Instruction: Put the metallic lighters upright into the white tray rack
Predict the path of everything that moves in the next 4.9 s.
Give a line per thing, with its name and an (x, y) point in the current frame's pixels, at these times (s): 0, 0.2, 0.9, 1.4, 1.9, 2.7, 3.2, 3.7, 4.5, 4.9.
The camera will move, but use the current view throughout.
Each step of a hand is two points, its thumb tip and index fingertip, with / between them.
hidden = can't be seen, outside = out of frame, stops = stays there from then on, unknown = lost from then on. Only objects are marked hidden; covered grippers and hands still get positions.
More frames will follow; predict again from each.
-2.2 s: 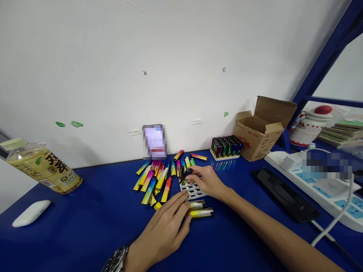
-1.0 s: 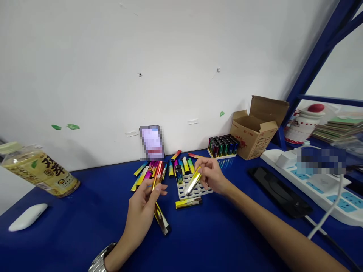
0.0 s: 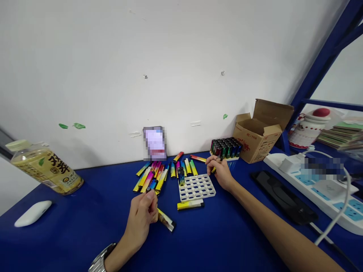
yellow-silver metallic lighter: (216, 165) (216, 159) (211, 164) (210, 165) (207, 165) (202, 171) (208, 171) (205, 171) (185, 187) (181, 187)
red-gold metallic lighter: (152, 196) (156, 194) (163, 176) (177, 181) (185, 182) (207, 200) (182, 177) stops
left hand: (154, 188)/(151, 210) (160, 189)/(154, 210) (168, 168)/(168, 178) (181, 180)/(181, 182) (185, 185)/(184, 183) (203, 202)/(207, 196) (184, 184)/(185, 183) (177, 183)/(177, 190) (165, 184)/(163, 185) (166, 176)/(165, 177)
right hand: (208, 164)/(209, 164) (207, 165)/(206, 165) (207, 165)/(209, 164) (205, 164)/(208, 167) (204, 163)/(203, 170) (201, 157)/(199, 175) (207, 162)/(210, 175) (206, 159)/(204, 176) (187, 182)/(192, 192) (190, 209)/(198, 205)

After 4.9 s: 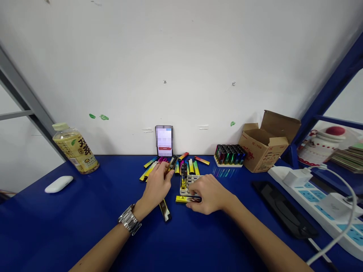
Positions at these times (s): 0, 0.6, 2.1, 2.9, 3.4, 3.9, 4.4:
yellow-silver metallic lighter: (188, 199) (194, 170) (209, 167) (218, 166) (204, 166) (195, 170) (190, 170)
gold metallic lighter: (171, 165) (164, 164) (182, 180) (184, 183) stops
left hand: (171, 170)/(170, 171) (169, 170)/(166, 166) (182, 174)/(179, 178) (173, 171)/(171, 179) (165, 174)/(162, 173) (174, 175)/(174, 176) (177, 181)/(175, 184)
right hand: (189, 203)/(197, 201) (192, 179)/(200, 181) (207, 159)/(207, 166) (217, 157)/(218, 172) (203, 163)/(199, 166) (196, 170)/(192, 171) (197, 170)/(192, 168)

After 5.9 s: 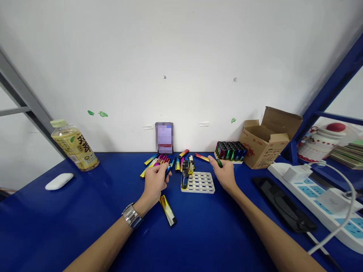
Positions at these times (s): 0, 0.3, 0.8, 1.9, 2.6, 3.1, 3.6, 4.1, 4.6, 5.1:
blue-gold metallic lighter: (169, 168) (169, 168) (169, 168) (171, 169) (199, 170) (195, 175) (193, 174) stops
green metallic lighter: (218, 162) (218, 163) (208, 162) (191, 170) (192, 167) hidden hidden hidden hidden hidden
red-gold metallic lighter: (202, 157) (202, 157) (202, 157) (202, 157) (202, 157) (202, 157) (202, 157) (202, 156) (204, 163) (208, 161)
magenta metallic lighter: hidden hidden hidden hidden hidden hidden hidden hidden (171, 170) (162, 171)
left hand: (169, 162)/(171, 174) (170, 161)/(172, 175) (170, 161)/(172, 174) (170, 161)/(173, 171) (169, 159)/(170, 160) (161, 127)/(163, 129) (161, 164)/(157, 165) (168, 166)/(164, 166) (174, 163)/(171, 169) (164, 159)/(164, 176)
right hand: (209, 157)/(221, 170) (212, 162)/(220, 171) (208, 159)/(209, 170) (193, 171)/(192, 165) (204, 160)/(203, 163) (195, 168)/(194, 165) (191, 172)/(194, 170) (202, 161)/(199, 163) (205, 162)/(206, 166) (208, 162)/(207, 161)

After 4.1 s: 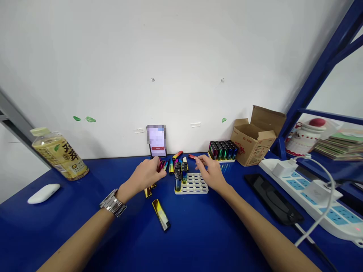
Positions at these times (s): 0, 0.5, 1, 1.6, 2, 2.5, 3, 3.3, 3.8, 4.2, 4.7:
red-gold metallic lighter: (195, 158) (198, 164) (202, 162) (206, 165) (207, 165) (201, 160) (197, 179) (187, 178) (184, 182) hidden hidden
magenta metallic lighter: hidden (163, 174) (154, 175) (157, 179) (159, 178) (160, 177) (161, 178) (162, 178) (164, 177) (175, 186) (186, 181)
left hand: (161, 170)/(157, 170) (166, 166)/(164, 172) (156, 163)/(156, 180) (158, 169)/(157, 184) (160, 168)/(159, 184) (161, 167)/(161, 184) (163, 167)/(162, 185) (164, 167)/(163, 185) (162, 169)/(167, 183) (167, 177)/(171, 178) (168, 179)/(180, 168)
right hand: (194, 163)/(192, 164) (198, 163)/(200, 167) (201, 163)/(200, 162) (197, 163)/(206, 172) (202, 166)/(207, 174) (197, 162)/(197, 164) (194, 169)/(197, 170) (188, 174)/(190, 174) (185, 179)/(188, 177) (181, 181)/(184, 182) (184, 181)/(187, 178)

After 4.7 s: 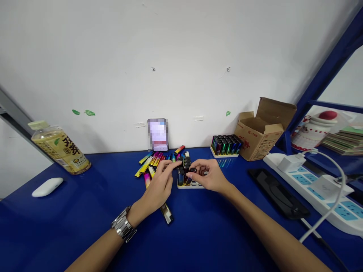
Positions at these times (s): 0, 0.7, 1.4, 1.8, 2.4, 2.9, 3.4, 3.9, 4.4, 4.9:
magenta metallic lighter: (189, 175) (197, 172) (191, 174) (188, 177) stops
yellow-silver metallic lighter: (187, 155) (187, 155) (187, 155) (187, 155) (187, 155) (199, 162) (207, 152) (211, 154) (209, 161) (210, 161)
left hand: (171, 173)/(182, 162) (175, 165)/(181, 156) (177, 165)/(174, 164) (175, 166)/(178, 164) (164, 169)/(165, 163) (165, 173)/(164, 170) (165, 172)/(161, 171) (164, 165)/(165, 165) (159, 163)/(157, 178) (160, 166)/(159, 177)
right hand: (187, 175)/(190, 172) (193, 163)/(197, 160) (184, 185)/(192, 174) (187, 181)/(194, 165) (194, 163)/(189, 161) (200, 162)/(201, 162) (206, 155)/(207, 152) (205, 153)/(209, 159) (204, 161)/(213, 168) (205, 161)/(213, 168)

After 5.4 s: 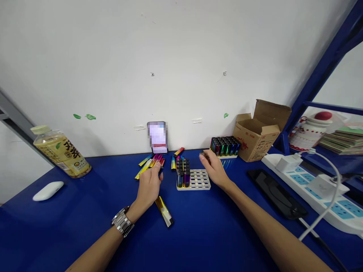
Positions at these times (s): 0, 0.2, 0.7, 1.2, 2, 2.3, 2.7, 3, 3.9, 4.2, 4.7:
yellow-silver metallic lighter: (205, 156) (200, 163) (192, 165) hidden hidden hidden hidden hidden hidden hidden hidden
blue-gold metallic lighter: (161, 172) (161, 172) (163, 173) (176, 176) (195, 169) stops
orange-red metallic lighter: hidden hidden hidden hidden hidden hidden (166, 170) (163, 164) (209, 161) stops
yellow-silver metallic lighter: (164, 212) (164, 212) (164, 212) (164, 212) (164, 212) (164, 212) (164, 212) (164, 212) (165, 210) (161, 175) (158, 175)
left hand: (159, 162)/(160, 180) (159, 162)/(161, 180) (162, 162)/(166, 179) (169, 172)/(172, 172) (161, 173)/(159, 172) (160, 174)/(158, 171) (162, 177)/(163, 174) (164, 169)/(166, 170) (162, 216)/(167, 210) (168, 175)/(164, 177) (158, 156)/(162, 176)
right hand: (204, 154)/(200, 156) (197, 159)/(200, 161) (192, 164)/(191, 163) (178, 181)/(176, 168) (193, 162)/(200, 162) (192, 165)/(194, 165) (196, 163)/(196, 162) (196, 163)/(195, 163) (200, 157)/(213, 167) (200, 161)/(213, 170) (203, 163)/(214, 168)

